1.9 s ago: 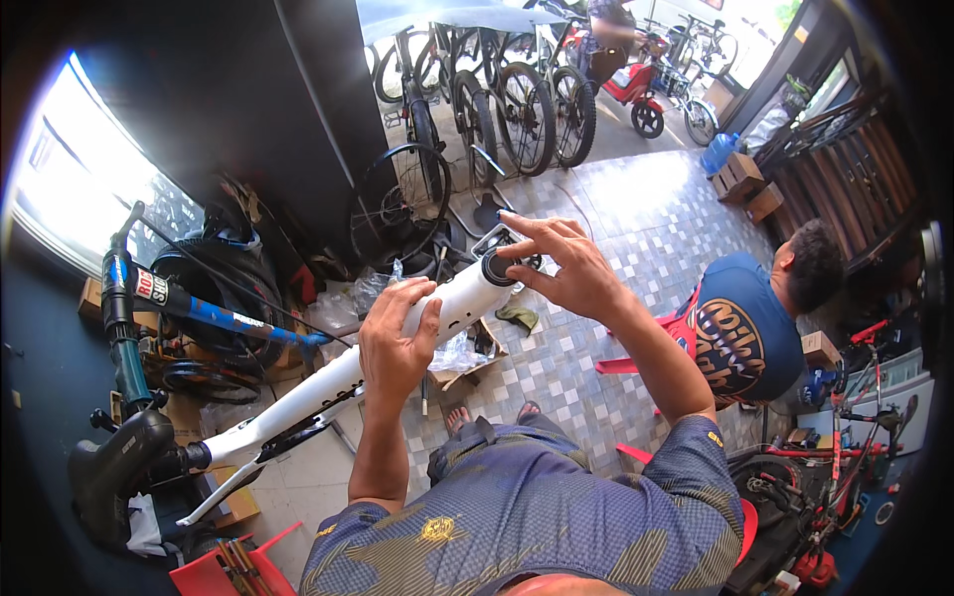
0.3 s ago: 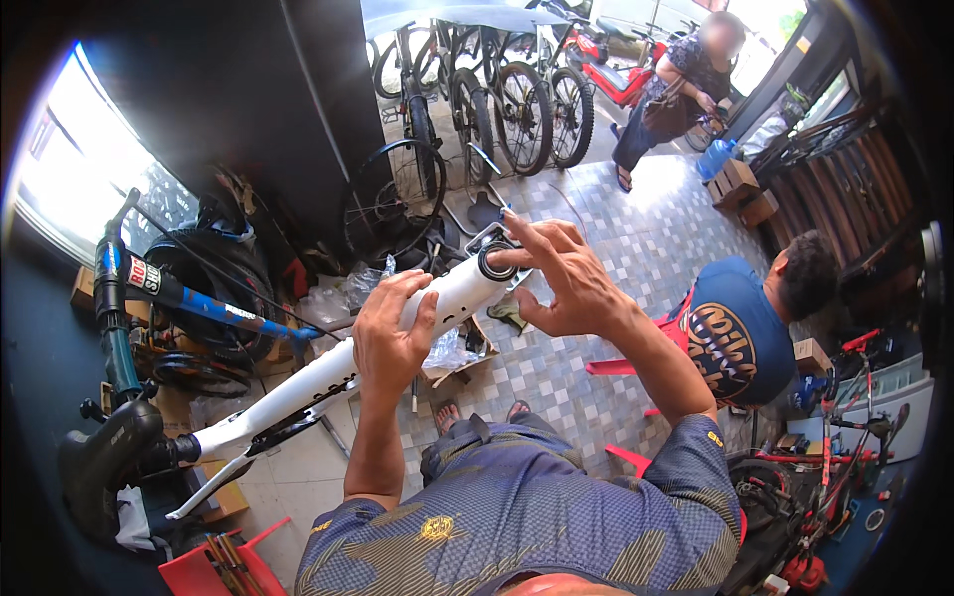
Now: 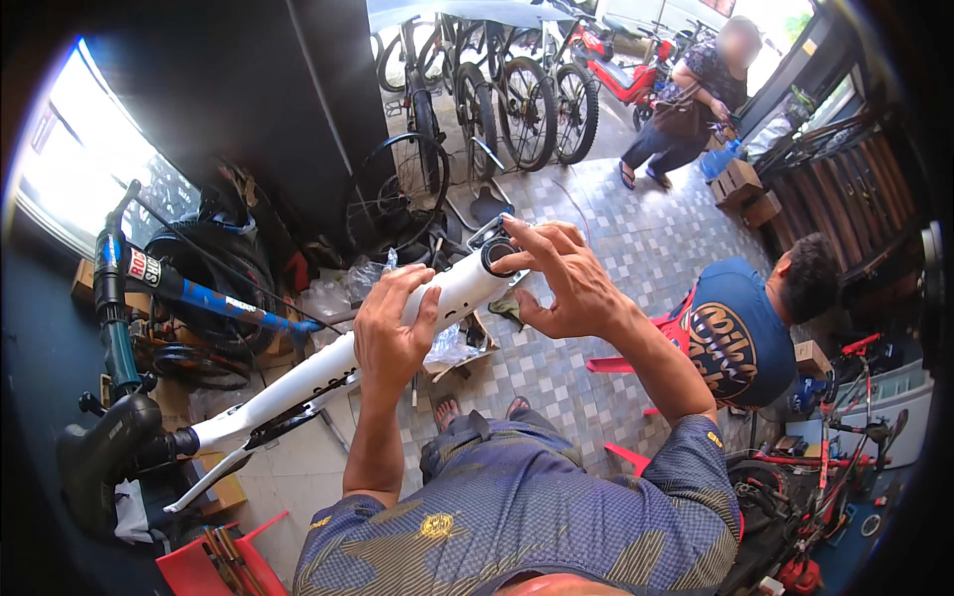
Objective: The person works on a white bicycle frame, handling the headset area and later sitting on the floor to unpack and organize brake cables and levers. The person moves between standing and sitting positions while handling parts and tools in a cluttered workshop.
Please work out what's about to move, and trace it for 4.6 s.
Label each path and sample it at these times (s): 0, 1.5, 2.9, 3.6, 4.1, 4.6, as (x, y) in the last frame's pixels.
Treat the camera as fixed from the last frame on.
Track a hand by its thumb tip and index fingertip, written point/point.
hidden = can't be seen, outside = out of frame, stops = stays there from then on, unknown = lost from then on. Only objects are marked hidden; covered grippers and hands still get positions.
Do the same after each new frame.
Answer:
right hand: (527, 293)/(507, 221) (550, 272)/(526, 213) (550, 264)/(504, 234) (557, 255)/(515, 229) (531, 260)/(504, 235) (540, 257)/(508, 242)

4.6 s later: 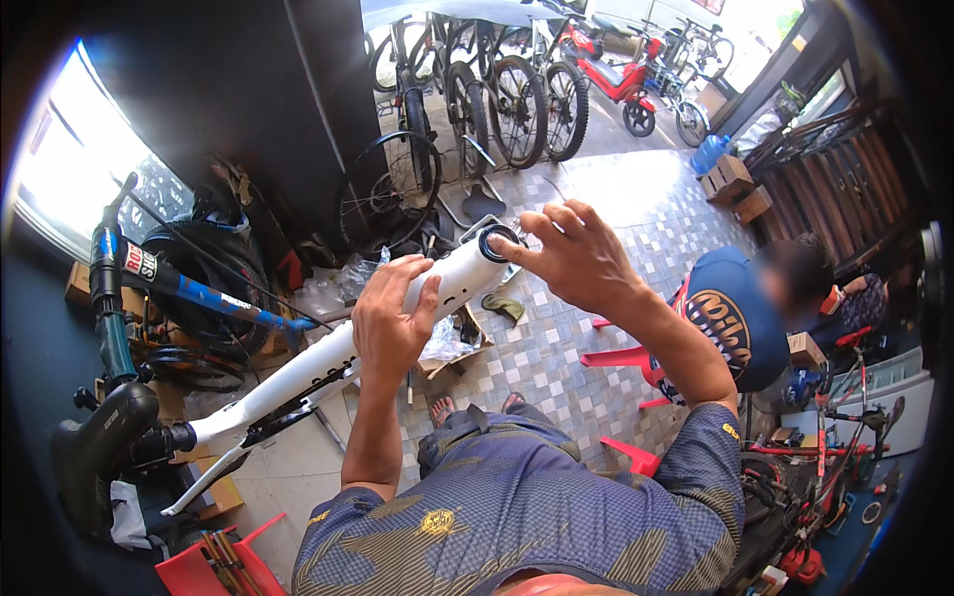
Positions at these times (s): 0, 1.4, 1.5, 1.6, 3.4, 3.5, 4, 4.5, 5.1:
right hand: (535, 250)/(504, 237) (536, 267)/(529, 259) (532, 271)/(525, 264) (527, 264)/(508, 264) (528, 243)/(506, 233) (528, 245)/(514, 234) (539, 262)/(502, 248) (547, 262)/(500, 250) (549, 232)/(507, 239)

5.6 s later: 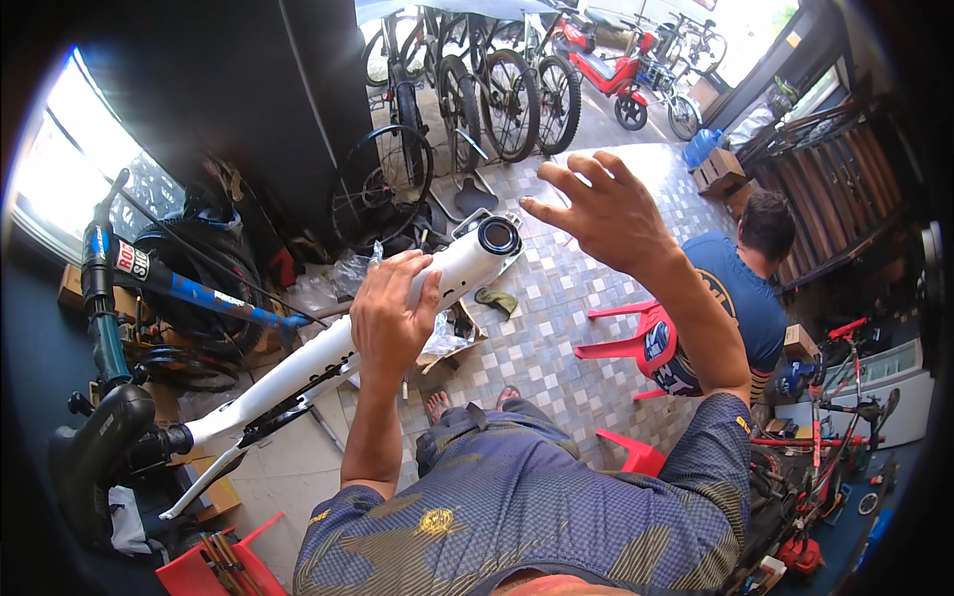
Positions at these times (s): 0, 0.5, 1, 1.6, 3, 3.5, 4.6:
white bicycle frame: (325, 352) (327, 351) (328, 351) (326, 347) (285, 339) stops
left hand: (435, 277)/(424, 260) (436, 276)/(426, 261) (438, 277)/(426, 263) (437, 275)/(427, 259) outside outside outside
right hand: (558, 214)/(532, 207) (544, 240)/(516, 240) (544, 244)/(509, 238) (543, 248)/(513, 238) outside outside unknown

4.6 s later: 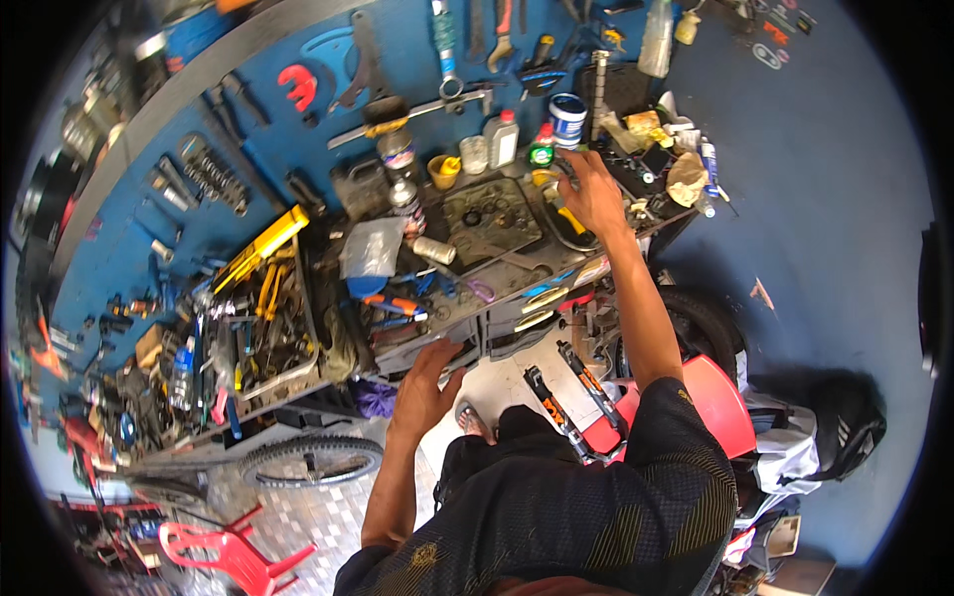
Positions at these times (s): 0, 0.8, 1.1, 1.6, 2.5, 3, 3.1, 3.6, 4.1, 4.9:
left hand: (462, 373)/(458, 347) (469, 276)/(469, 260) (472, 262)/(470, 246) (475, 259)/(470, 246) (329, 461)/(312, 449) outside outside outside unknown
right hand: (566, 179)/(565, 153) (561, 130)/(568, 113) (554, 127)/(561, 110) (554, 125)/(561, 109) (337, 421)/(302, 387) outside outside outside outside outside

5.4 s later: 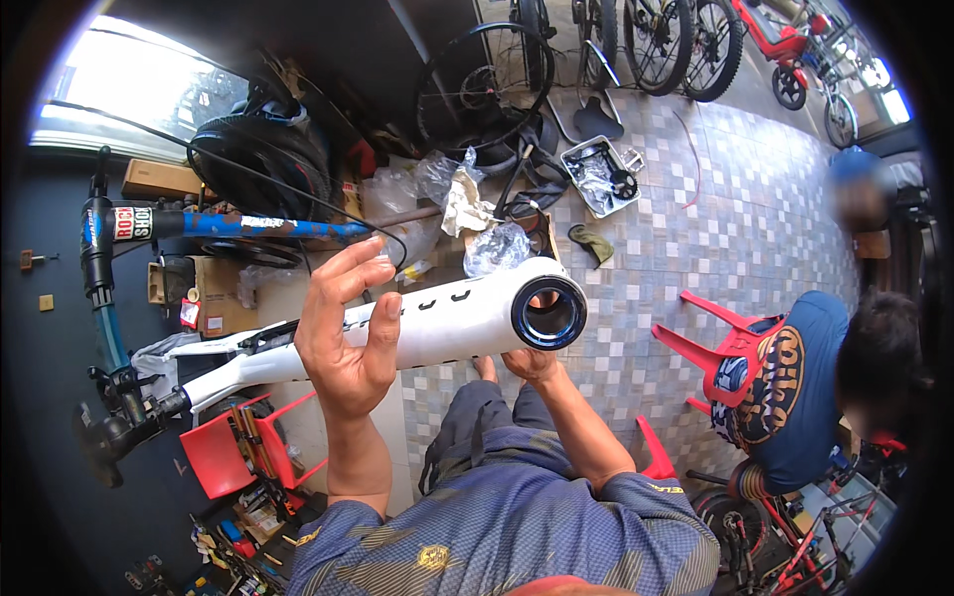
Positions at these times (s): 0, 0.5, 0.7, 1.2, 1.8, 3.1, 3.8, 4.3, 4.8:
left hand: (394, 293)/(383, 271) (402, 299)/(389, 279) (403, 299)/(391, 279) (400, 294)/(390, 273) (397, 289)/(384, 267) (374, 270)/(368, 250) stops
right hand: (487, 331)/(509, 294) (480, 327)/(491, 295) (477, 321)/(486, 290) (518, 325)/(528, 272) (535, 323)/(527, 265) (486, 332)/(482, 299) (491, 327)/(489, 279) (539, 328)/(527, 272) (499, 344)/(492, 286)

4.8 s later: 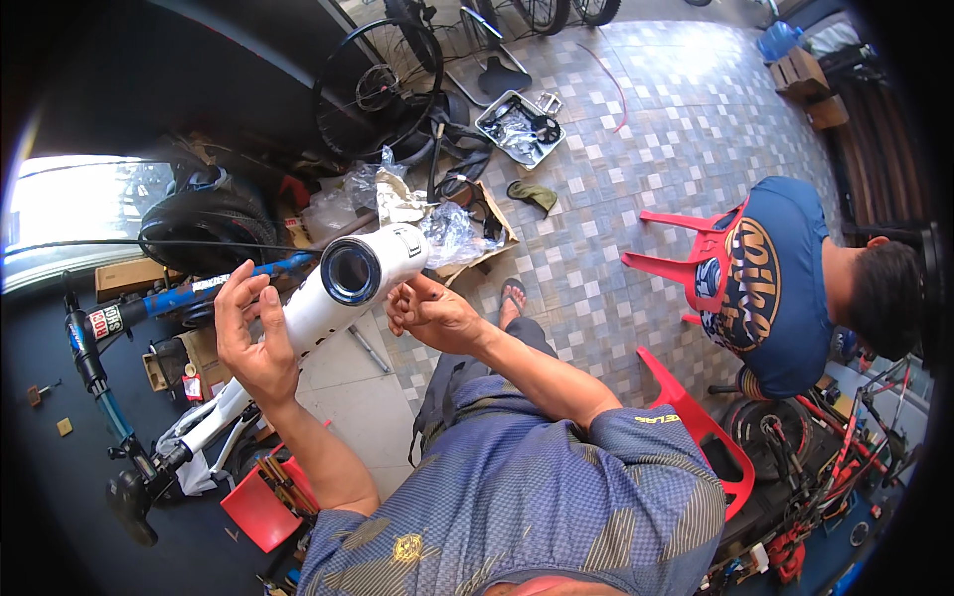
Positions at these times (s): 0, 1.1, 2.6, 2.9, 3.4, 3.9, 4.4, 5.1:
left hand: (268, 289)/(261, 275) (268, 285)/(265, 268) (391, 486)/(382, 482) (388, 494)/(379, 484) (369, 483)/(369, 472) (433, 563)/(436, 557) (397, 584)/(410, 581) (413, 558)/(422, 549)
right hand: (414, 319)/(389, 269) (482, 322)/(445, 263) (443, 592)/(443, 569) (419, 591)/(424, 576) outside outside outside outside

